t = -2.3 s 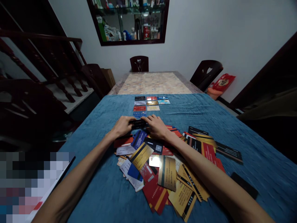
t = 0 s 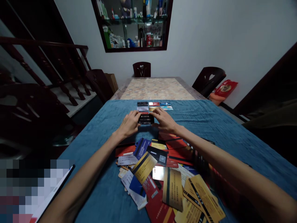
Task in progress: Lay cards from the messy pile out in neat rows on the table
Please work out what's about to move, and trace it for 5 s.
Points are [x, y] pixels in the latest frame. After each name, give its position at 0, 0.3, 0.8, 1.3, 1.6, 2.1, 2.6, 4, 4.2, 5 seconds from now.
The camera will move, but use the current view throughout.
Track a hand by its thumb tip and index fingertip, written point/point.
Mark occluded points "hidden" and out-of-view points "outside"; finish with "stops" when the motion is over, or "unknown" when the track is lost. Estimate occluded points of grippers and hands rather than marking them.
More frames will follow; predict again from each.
black card with light text: [146, 119] [147, 113] [144, 104] stops
left hand: [139, 124]/[143, 116] [139, 117]/[143, 111] [139, 108]/[141, 104] [139, 106]/[140, 103] [139, 106]/[140, 103] [139, 106]/[140, 105] [138, 106]/[140, 105] [135, 112]/[137, 110] [133, 120]/[136, 117] [132, 143]/[135, 140]
right hand: [152, 124]/[148, 114] [151, 118]/[149, 109] [149, 108]/[147, 102] [148, 106]/[145, 101] [147, 105]/[145, 102] [147, 106]/[145, 103] [147, 106]/[145, 103] [144, 113]/[144, 114] [140, 124]/[139, 125] [143, 144]/[143, 145]

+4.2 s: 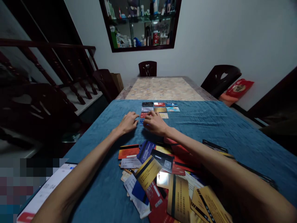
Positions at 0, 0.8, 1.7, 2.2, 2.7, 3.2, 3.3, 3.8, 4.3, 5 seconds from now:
orange-red card with gold print: [129, 151] [129, 151] [128, 152] [130, 148] [133, 142] [134, 141] [134, 140] [139, 138] [138, 142] [137, 137]
left hand: [137, 121]/[141, 118] [136, 145]/[139, 141] [122, 157]/[128, 152] [123, 146]/[126, 147] [126, 143]/[129, 143] [128, 142]/[131, 141] [128, 142]/[132, 141] [131, 140]/[134, 136] [133, 139]/[134, 140] [127, 138]/[129, 136]
right hand: [145, 125]/[144, 126] [147, 147]/[147, 147] [134, 157]/[136, 153] [135, 152]/[135, 147] [140, 142]/[140, 144] [141, 140]/[140, 141] [141, 138]/[139, 139] [141, 133]/[138, 132] [139, 139]/[136, 136] [146, 139]/[142, 137]

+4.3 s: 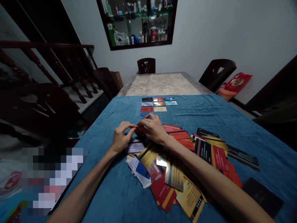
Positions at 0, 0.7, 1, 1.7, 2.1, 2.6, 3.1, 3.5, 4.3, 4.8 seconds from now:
orange-red card with gold print: [139, 130] [138, 127] [137, 128] [137, 126] [137, 125] [142, 118] [163, 119] [171, 115] [174, 106] [173, 107]
left hand: [135, 128]/[136, 129] [130, 128]/[131, 126] [130, 130]/[132, 128] [130, 128]/[131, 127] [132, 127]/[133, 126] [139, 120]/[138, 113] [158, 124]/[160, 114] [165, 119]/[168, 112] [170, 110]/[170, 106] [170, 109]/[168, 107]
right hand: [140, 128]/[137, 126] [147, 129]/[143, 128] [146, 128]/[142, 127] [145, 128]/[140, 119] [146, 127]/[140, 120] [152, 119]/[146, 112] [170, 124]/[166, 114] [176, 119]/[173, 111] [178, 110]/[177, 105] [177, 110]/[176, 106]

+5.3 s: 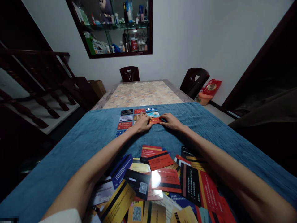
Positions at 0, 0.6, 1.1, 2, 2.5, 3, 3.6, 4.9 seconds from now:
red card with black stripe: [161, 161] [161, 161] [161, 161] [161, 161] [161, 161] [160, 161] [160, 159] [159, 148]
left hand: [152, 123]/[150, 122] [152, 123]/[152, 122] [154, 127]/[153, 125] [148, 144]/[150, 137] [158, 163]/[158, 156] [159, 171]/[155, 163] [156, 165]/[152, 166] [149, 151]/[151, 156]
right hand: [159, 123]/[159, 120] [159, 123]/[158, 120] [160, 123]/[160, 117] [166, 138]/[163, 130] [162, 160]/[158, 150] [166, 168]/[159, 157] [164, 164]/[162, 160] [166, 148]/[165, 149]

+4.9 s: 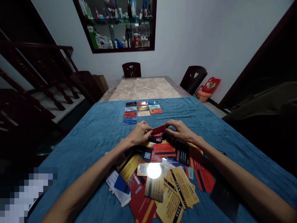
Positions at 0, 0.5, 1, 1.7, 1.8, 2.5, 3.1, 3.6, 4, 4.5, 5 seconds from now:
red card with black stripe: [159, 130] [160, 127] [159, 130] [158, 129] [157, 128] [157, 130] [155, 128] [155, 127] [155, 127] [157, 126] [154, 123]
left hand: [151, 131]/[153, 135] [153, 131]/[155, 133] [156, 129]/[158, 130] [149, 129]/[154, 129] [149, 129]/[153, 129] [149, 130]/[152, 129] [146, 126]/[150, 126] [146, 126]/[150, 125] [146, 126]/[150, 123] [148, 130]/[153, 121] [146, 128]/[150, 119]
right hand: [165, 129]/[164, 130] [165, 123]/[162, 124] [162, 128]/[157, 129] [166, 128]/[162, 127] [166, 128]/[162, 128] [166, 127]/[161, 127] [162, 130]/[158, 123] [163, 129]/[158, 122] [164, 128]/[157, 121] [164, 128]/[158, 120] [161, 127]/[155, 119]

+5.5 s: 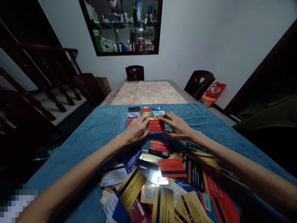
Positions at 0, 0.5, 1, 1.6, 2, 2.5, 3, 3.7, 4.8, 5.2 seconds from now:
red card with black stripe: [155, 125] [151, 115] [148, 108] stops
left hand: [148, 131]/[152, 122] [145, 119]/[147, 114] [144, 112]/[144, 109] [142, 110]/[143, 109] [141, 111]/[142, 111] [141, 112]/[142, 112] [140, 112]/[144, 111] [148, 126]/[152, 125] [155, 152]/[154, 151] [156, 151]/[155, 150]
right hand: [162, 131]/[157, 121] [158, 119]/[153, 112] [155, 111]/[153, 109] [152, 110]/[151, 108] [152, 111]/[150, 109] [152, 111]/[150, 110] [153, 110]/[150, 107] [160, 120]/[157, 119] [164, 154]/[165, 150] [166, 153]/[165, 148]

